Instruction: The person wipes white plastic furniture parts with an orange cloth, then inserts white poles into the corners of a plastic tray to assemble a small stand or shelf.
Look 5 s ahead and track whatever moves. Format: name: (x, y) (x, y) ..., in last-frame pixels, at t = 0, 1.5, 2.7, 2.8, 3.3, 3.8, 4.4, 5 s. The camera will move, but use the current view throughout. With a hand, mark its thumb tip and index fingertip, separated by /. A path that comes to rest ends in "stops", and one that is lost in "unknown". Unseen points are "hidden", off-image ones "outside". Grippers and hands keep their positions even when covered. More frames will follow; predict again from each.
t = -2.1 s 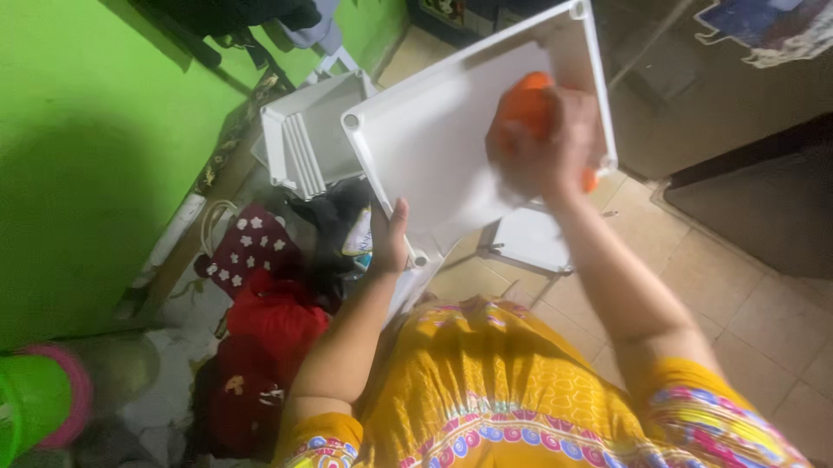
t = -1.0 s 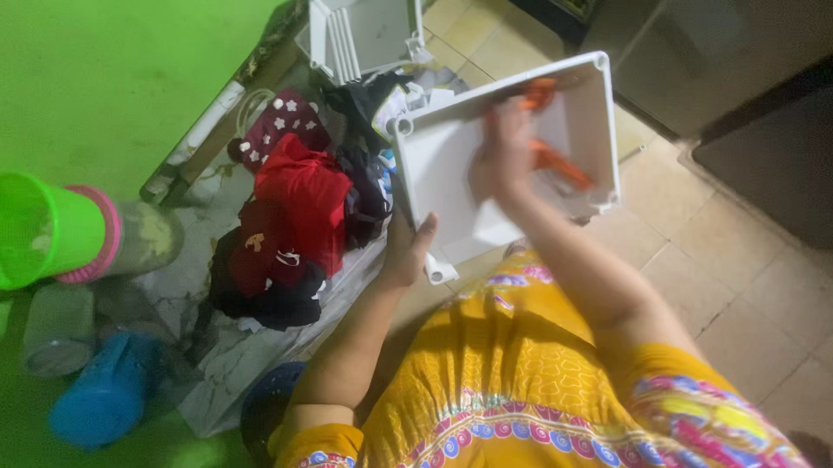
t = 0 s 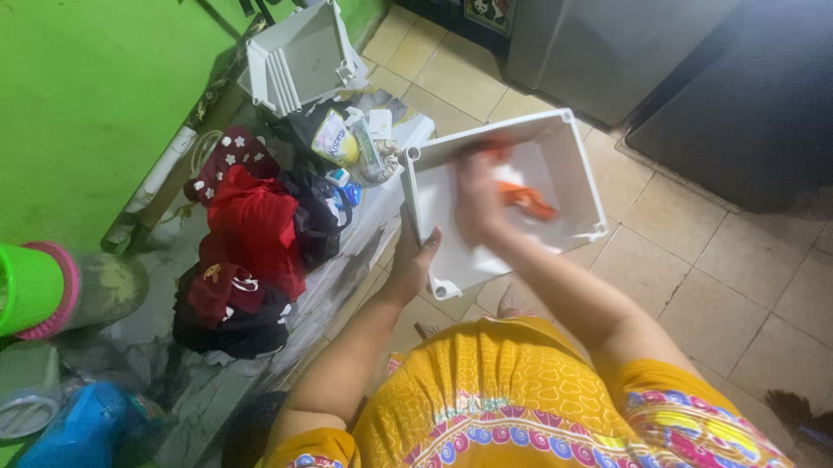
white plastic tray: (501, 202) (462, 187) (389, 138) (344, 151) (361, 145) (353, 155) (383, 140) (389, 134)
orange cloth: (505, 179) (467, 171) (456, 183) (427, 191) (446, 139) (417, 207) (417, 196) (383, 211)
left hand: (435, 233)/(415, 199) (390, 235)/(379, 206) (390, 222)/(380, 193) (387, 209)/(385, 192) (335, 199)/(342, 197) (318, 193)/(322, 188) (401, 223)/(402, 215) (347, 210)/(345, 205)
right hand: (463, 190)/(462, 162) (415, 194)/(409, 162) (438, 214)/(425, 207) (417, 229)/(406, 221) (428, 196)/(429, 189) (430, 248)/(422, 228) (411, 234)/(400, 222) (391, 240)/(380, 221)

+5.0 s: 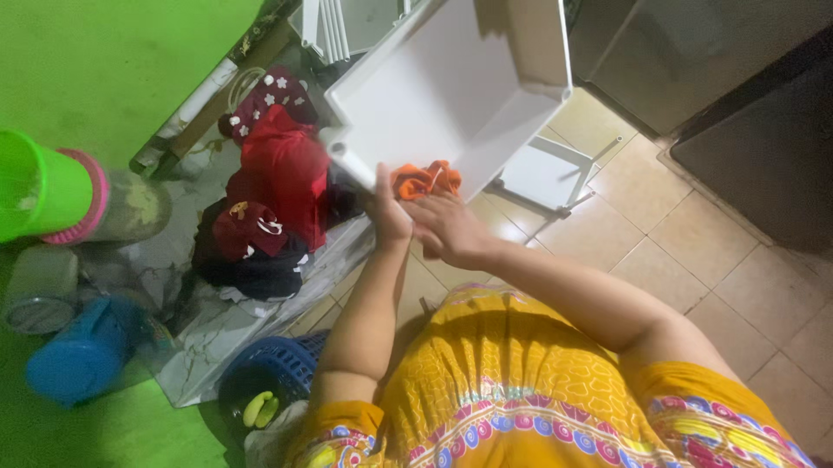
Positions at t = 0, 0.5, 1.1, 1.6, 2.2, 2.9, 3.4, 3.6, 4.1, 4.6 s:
white plastic tray: (449, 97) (454, 101) (441, 102) (398, 116) (447, 119) (484, 107) (465, 120) (491, 143) (487, 153) (500, 138)
orange cloth: (426, 181) (449, 163) (489, 151) (481, 154) (548, 187) (643, 106) (571, 86) (410, 157) (500, 144) (483, 158)
left hand: (386, 169)/(384, 162) (383, 168)/(376, 152) (439, 202)/(422, 176) (380, 184)/(393, 170) (351, 163)/(373, 153) (369, 157)/(385, 151) (376, 161)/(402, 154) (405, 161)/(428, 148) (425, 163)/(447, 161) (434, 166)/(467, 173)
right hand: (426, 214)/(419, 190) (458, 225)/(438, 199) (478, 189)/(464, 173) (476, 201)/(468, 181) (522, 210)/(514, 190) (608, 131)/(612, 97) (545, 117)/(550, 91) (436, 212)/(433, 172) (485, 196)/(484, 169) (460, 213)/(461, 169)

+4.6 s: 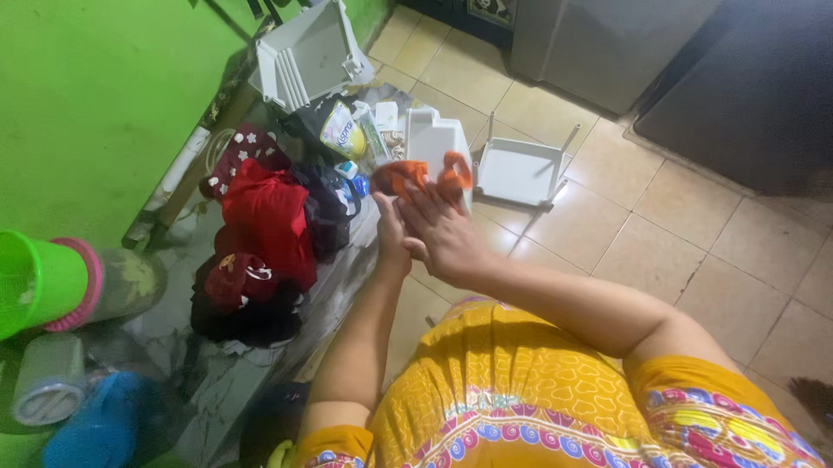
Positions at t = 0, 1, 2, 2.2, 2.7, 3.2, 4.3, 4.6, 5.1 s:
white plastic tray: (436, 156) (433, 140) (430, 156) (408, 147) (418, 178) (399, 166) (408, 111) (346, 133) (283, 135)
orange cloth: (419, 177) (453, 155) (474, 97) (437, 177) (419, 84) (446, 135) (466, 155) (409, 186) (425, 135)
left hand: (381, 196)/(417, 195) (412, 171)/(423, 158) (439, 182)/(443, 160) (392, 149)/(417, 146) (397, 177)/(398, 160) (422, 212)/(418, 203) (345, 207)/(321, 184) (343, 210)/(357, 204) (299, 211)/(301, 210)
right hand: (412, 232)/(402, 192) (439, 207)/(430, 168) (463, 130)/(469, 105) (427, 220)/(424, 195) (402, 150)/(400, 113) (437, 100)/(427, 105) (450, 144)/(454, 133) (398, 167)/(402, 168) (415, 132)/(419, 126)

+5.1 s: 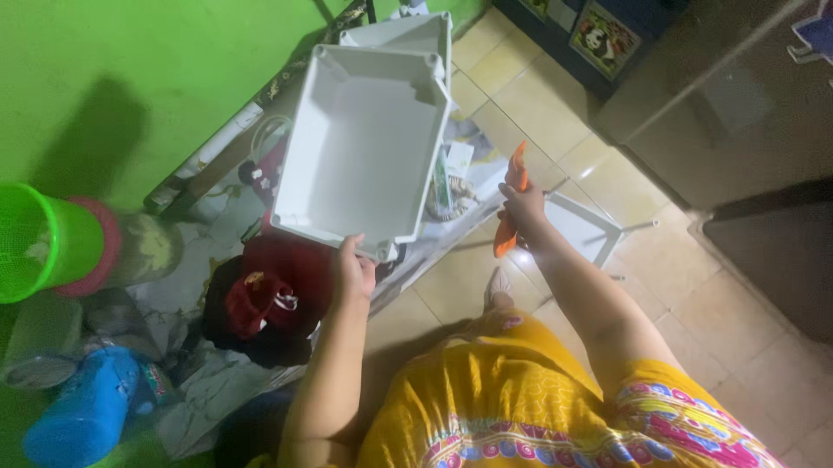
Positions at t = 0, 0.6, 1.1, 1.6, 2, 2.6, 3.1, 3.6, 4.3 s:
white plastic tray: (364, 149) (375, 147) (429, 150) (554, 190) (620, 232) (664, 243) (630, 238) (617, 235) (619, 233)
orange cloth: (513, 195) (477, 154) (493, 179) stops
left hand: (357, 236)/(358, 232) (371, 232)/(362, 228) (392, 221)/(384, 216) (467, 216)/(469, 211) (539, 234)/(538, 236) (581, 227)/(578, 228) (545, 209)/(550, 200) (566, 188)/(573, 181) (570, 188)/(576, 177)
right hand: (502, 186)/(507, 178) (465, 178)/(465, 176) (557, 119)/(533, 130) (632, 222)/(642, 213) (575, 295)/(599, 257) (602, 282)/(594, 255) (593, 268)/(580, 252) (572, 263)/(570, 264) (574, 261)/(570, 254)

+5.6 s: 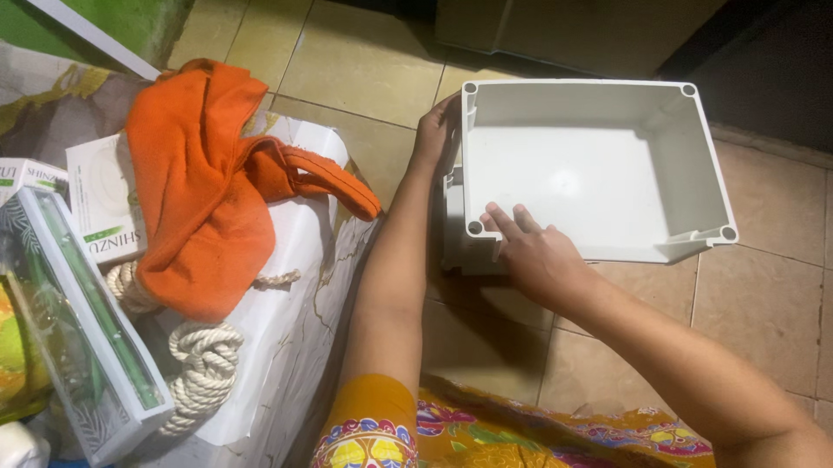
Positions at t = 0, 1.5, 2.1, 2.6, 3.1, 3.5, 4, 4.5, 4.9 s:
white plastic tray: (592, 169) (593, 171) (590, 170) (592, 169) (590, 173) (596, 158) (630, 135) (651, 151) (666, 146)
white base tray with poles: (462, 234) (462, 234) (462, 234) (462, 234) (462, 234) (481, 257) (534, 228) (549, 242) (567, 243)
left hand: (460, 105)/(468, 95) (461, 248)/(462, 233) (463, 249)/(455, 233) (462, 247)/(456, 231) (473, 226)/(452, 170) (468, 218)/(448, 173) (474, 171)/(491, 146) (512, 206)/(513, 180) (518, 226)/(522, 212)
right hand: (517, 256)/(509, 239) (484, 249)/(477, 221) (480, 248)/(475, 230) (483, 248)/(478, 229) (484, 253)/(482, 237) (503, 251)/(493, 232) (641, 219)/(602, 195) (467, 150)/(480, 79) (555, 115)/(608, 43)

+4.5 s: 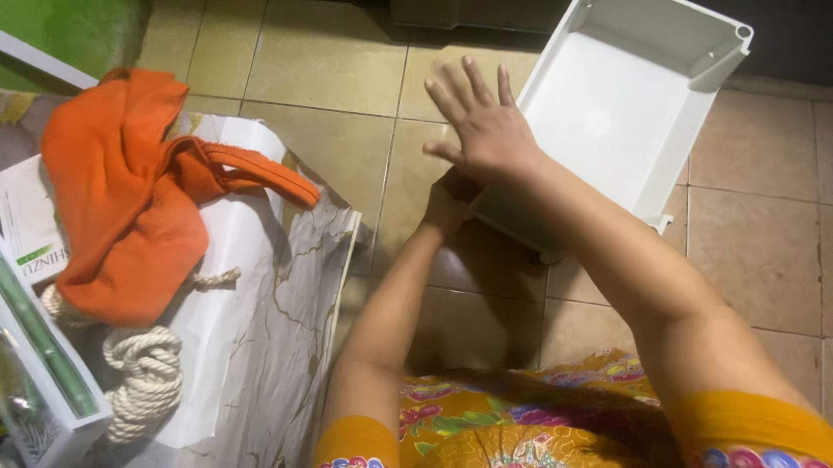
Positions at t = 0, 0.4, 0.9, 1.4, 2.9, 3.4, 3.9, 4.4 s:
white plastic tray: (614, 120) (625, 115) (630, 142) (628, 149) (640, 125) (638, 133) (650, 122) (642, 128)
white base tray with poles: (521, 227) (539, 226) (535, 215) (535, 229) (526, 222) (530, 229) (532, 225) (527, 241)
left hand: (485, 193)/(482, 167) (495, 212)/(498, 198) (463, 159)/(456, 125) (473, 156)/(473, 143) (484, 151)/(491, 138) (485, 176)/(493, 166) (489, 189)/(489, 172) (465, 176)/(485, 174)
right hand: (422, 148)/(425, 74) (511, 98)/(553, 16) (557, 198)/(520, 129) (491, 162)/(480, 115) (526, 181)/(518, 104) (488, 173)/(501, 110) (438, 121)/(446, 52) (479, 183)/(514, 115)

